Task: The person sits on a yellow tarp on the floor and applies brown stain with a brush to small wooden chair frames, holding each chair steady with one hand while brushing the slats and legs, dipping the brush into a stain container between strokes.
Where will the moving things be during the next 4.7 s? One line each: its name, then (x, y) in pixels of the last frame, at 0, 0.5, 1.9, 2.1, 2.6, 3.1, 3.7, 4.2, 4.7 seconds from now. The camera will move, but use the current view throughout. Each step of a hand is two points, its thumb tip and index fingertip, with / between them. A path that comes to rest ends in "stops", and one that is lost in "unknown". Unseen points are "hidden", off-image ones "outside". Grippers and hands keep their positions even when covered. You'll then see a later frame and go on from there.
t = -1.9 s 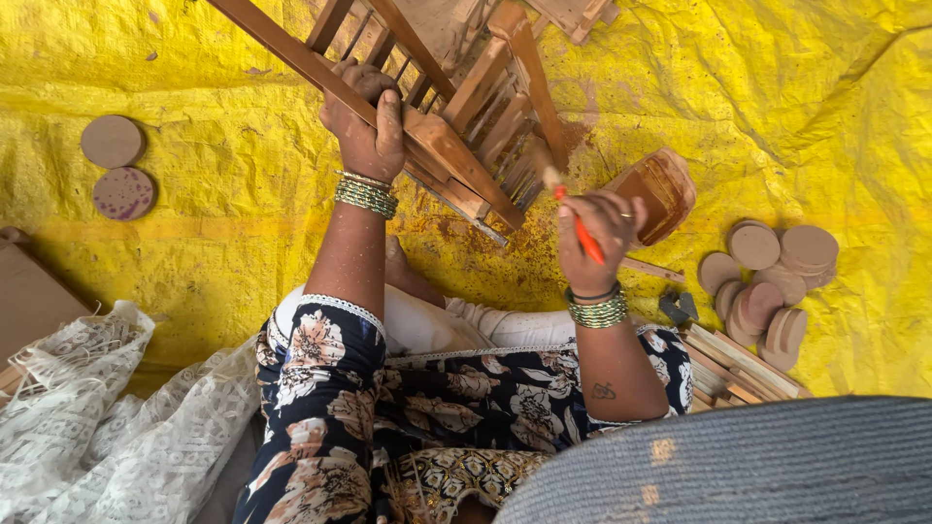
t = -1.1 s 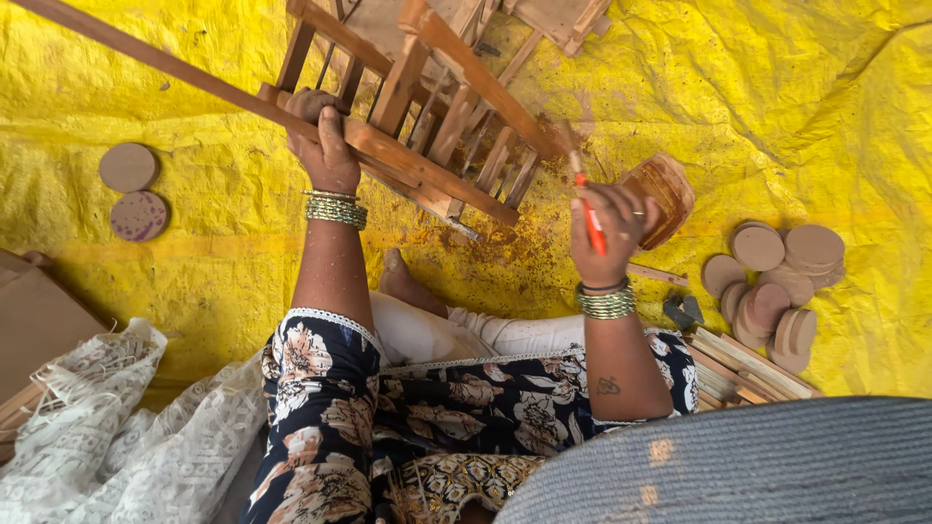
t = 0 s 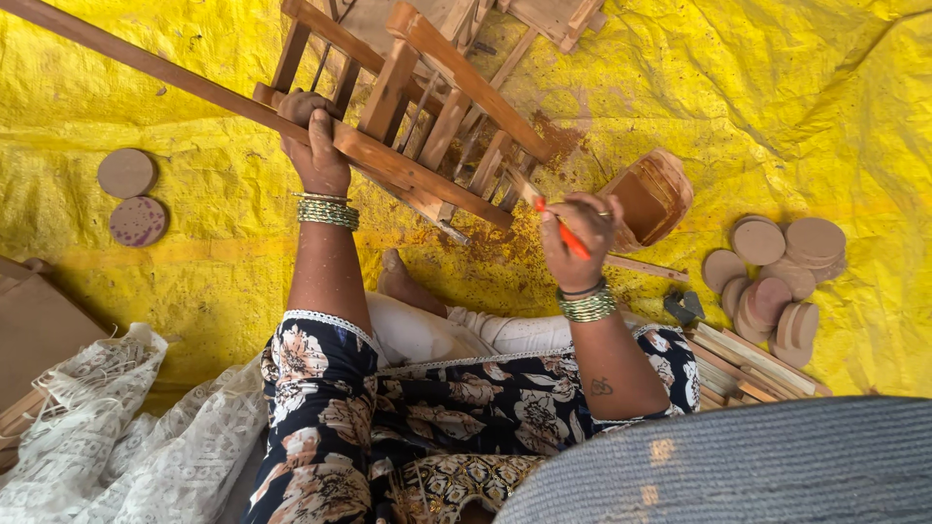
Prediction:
orange-handled paintbrush: (545, 211) (537, 200) (559, 194) (546, 192) (539, 199) (540, 201) (575, 223) (593, 207) (573, 200)
right hand: (547, 210)/(548, 208) (540, 206)/(542, 203) (559, 203)/(560, 200) (540, 202)/(544, 198) (540, 205)/(543, 203) (543, 208)/(546, 206) (566, 211)/(556, 198) (599, 206)/(608, 187) (589, 196)/(583, 198)

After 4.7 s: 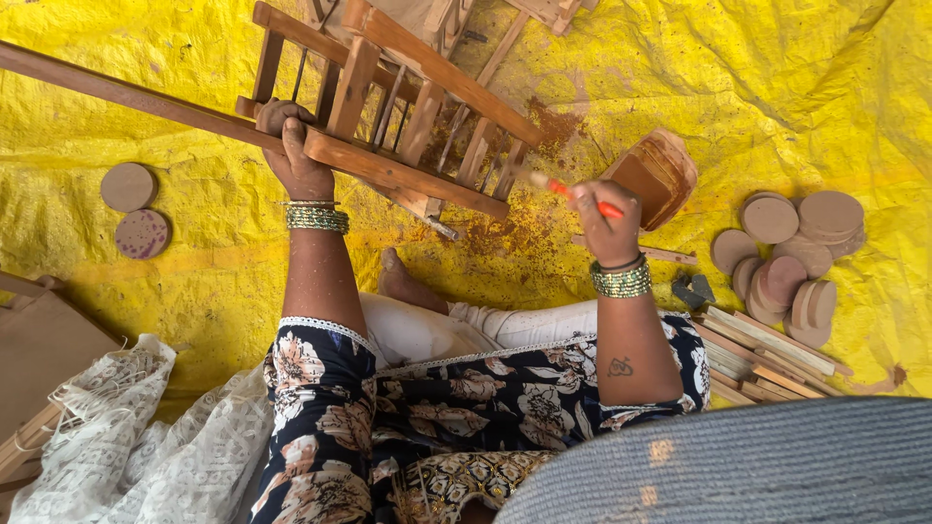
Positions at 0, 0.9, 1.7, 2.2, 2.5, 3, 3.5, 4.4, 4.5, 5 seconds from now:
slatted wooden frame with long handle: (357, 124) (355, 123) (365, 123) (366, 127) (375, 128) (366, 124) (367, 122) (370, 122) (370, 124) (394, 134)
orange-handled paintbrush: (564, 191) (585, 169) (556, 178) (544, 214) (570, 181) (558, 177) (576, 160) (563, 176) (568, 177) (538, 197)
left hand: (293, 117)/(304, 119) (292, 117)/(303, 120) (305, 119)/(316, 120) (307, 119)/(318, 120) (316, 117)/(327, 119) (304, 116)/(315, 117) (307, 115)/(319, 117) (311, 118)/(319, 118) (309, 117)/(320, 117) (336, 118)/(346, 120)
right hand: (580, 185)/(575, 188) (599, 183)/(589, 179) (574, 192)/(566, 185) (572, 203)/(560, 210) (590, 185)/(583, 189) (564, 195)/(565, 194) (573, 191)/(574, 184) (573, 186)/(571, 183) (581, 192)/(577, 185) (549, 211)/(546, 205)

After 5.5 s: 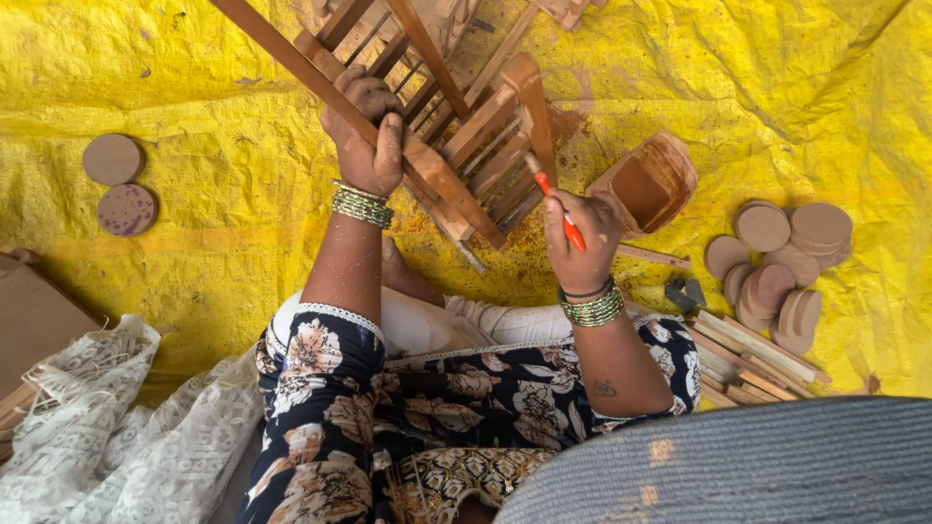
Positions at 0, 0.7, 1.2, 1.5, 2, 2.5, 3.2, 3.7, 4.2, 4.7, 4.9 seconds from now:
slatted wooden frame with long handle: (434, 134) (381, 112) (425, 128) (402, 117) (419, 125) (427, 130) (425, 132) (422, 130) (429, 136) (446, 146) (450, 144)
orange-handled paintbrush: (546, 186) (536, 188) (540, 180) (567, 175) (533, 185) (560, 199) (551, 194) (531, 194) (581, 236) (575, 227) (568, 231)
left hand: (397, 112)/(396, 111) (319, 94)/(329, 97) (376, 109)/(382, 109) (339, 93)/(351, 100) (368, 102)/(376, 107) (386, 109)/(388, 108) (385, 109)/(387, 110) (374, 112)/(378, 111) (391, 116)/(390, 112) (422, 127)/(415, 124) (430, 130)/(423, 127)
right hand: (550, 200)/(551, 194) (546, 212)/(548, 199) (546, 199)/(549, 188) (570, 199)/(569, 190) (534, 206)/(535, 195) (561, 216)/(560, 212) (551, 209)/(554, 203) (529, 219)/(530, 206) (569, 235)/(581, 216) (559, 265)/(587, 236) (548, 264)/(575, 242)

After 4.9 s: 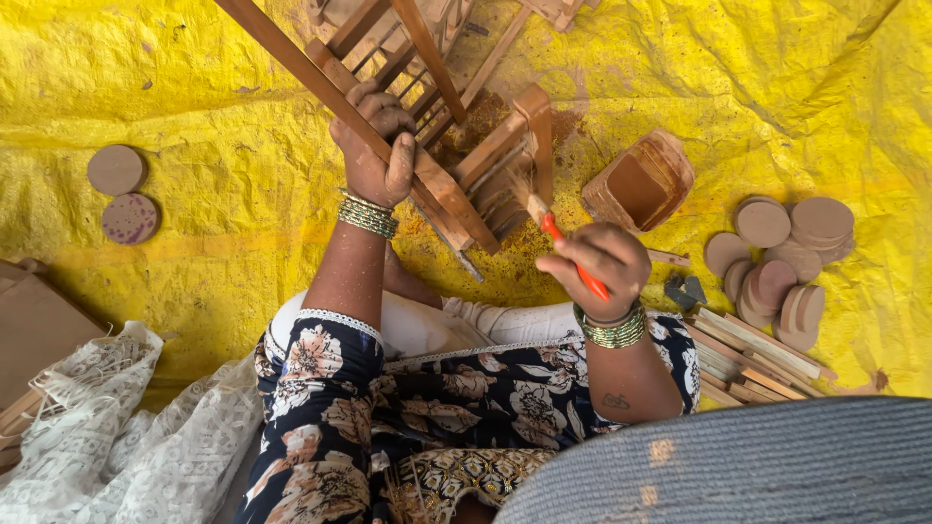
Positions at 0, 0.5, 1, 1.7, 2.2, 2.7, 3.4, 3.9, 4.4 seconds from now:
orange-handled paintbrush: (553, 229) (571, 230) (603, 198) (564, 214) (575, 209) (557, 206) (539, 195) (569, 202) (569, 190)
left hand: (415, 132)/(410, 130) (444, 150)/(438, 142) (427, 133)/(421, 125) (420, 131)/(415, 127) (400, 122)/(396, 122) (415, 127)/(410, 124) (399, 131)/(396, 127) (415, 137)/(411, 127) (440, 142)/(434, 132)
right hand: (535, 262)/(561, 239) (550, 241)/(575, 232) (598, 214)/(604, 204) (573, 224)/(574, 215) (576, 220)/(579, 214) (558, 217)/(562, 207) (540, 215)/(545, 203) (578, 214)/(577, 204) (569, 208)/(571, 201)

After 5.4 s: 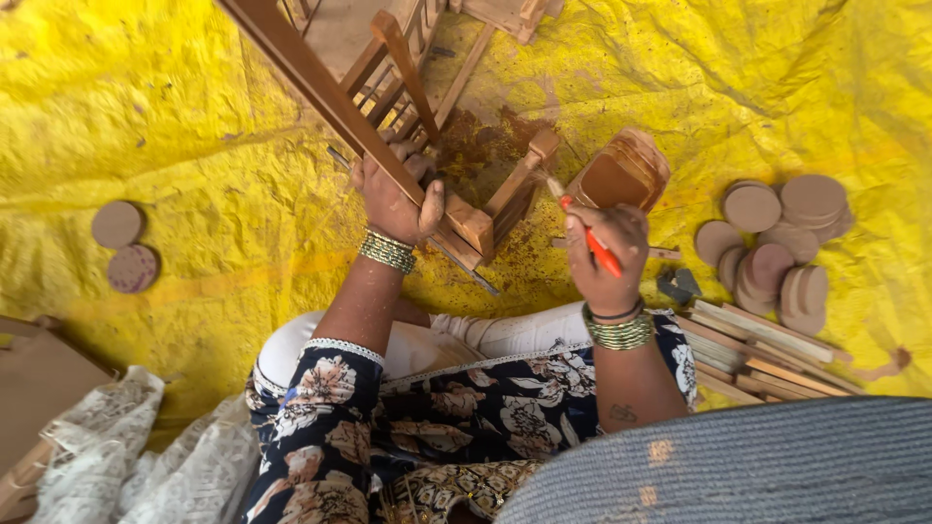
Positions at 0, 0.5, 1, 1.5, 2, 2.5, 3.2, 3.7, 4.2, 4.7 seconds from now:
orange-handled paintbrush: (571, 208) (609, 226) (594, 240) (564, 225) (560, 219) (575, 214) (658, 210) (597, 219) (557, 222) (568, 209)
right hand: (570, 218)/(571, 216) (598, 212)/(596, 208) (582, 222)/(580, 221) (559, 224)/(557, 220) (558, 223)/(556, 223) (566, 216)/(565, 215) (654, 227)/(650, 216) (591, 234)/(595, 224) (555, 240)/(554, 231) (566, 224)/(567, 216)

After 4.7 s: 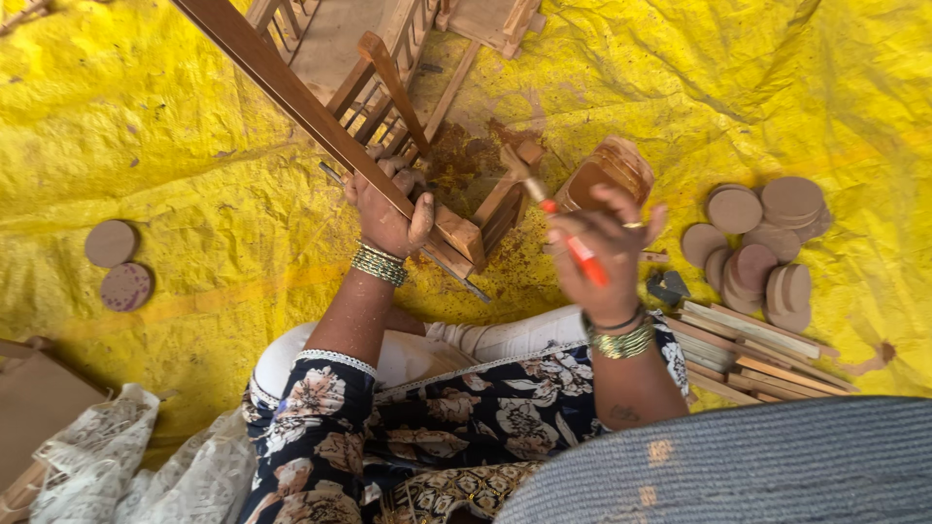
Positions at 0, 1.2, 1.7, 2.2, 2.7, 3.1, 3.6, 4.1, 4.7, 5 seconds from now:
orange-handled paintbrush: (553, 213) (547, 228) (581, 227) (628, 197) (611, 199) (573, 227) (615, 195) (572, 235) (567, 214) (580, 231)
right hand: (551, 226)/(552, 219) (544, 234)/(543, 230) (582, 226)/(578, 225) (623, 201)/(624, 194) (617, 208)/(612, 207) (579, 241)/(575, 237) (618, 196)/(613, 192) (582, 239)/(573, 238) (566, 218)/(561, 215) (578, 224)/(575, 227)

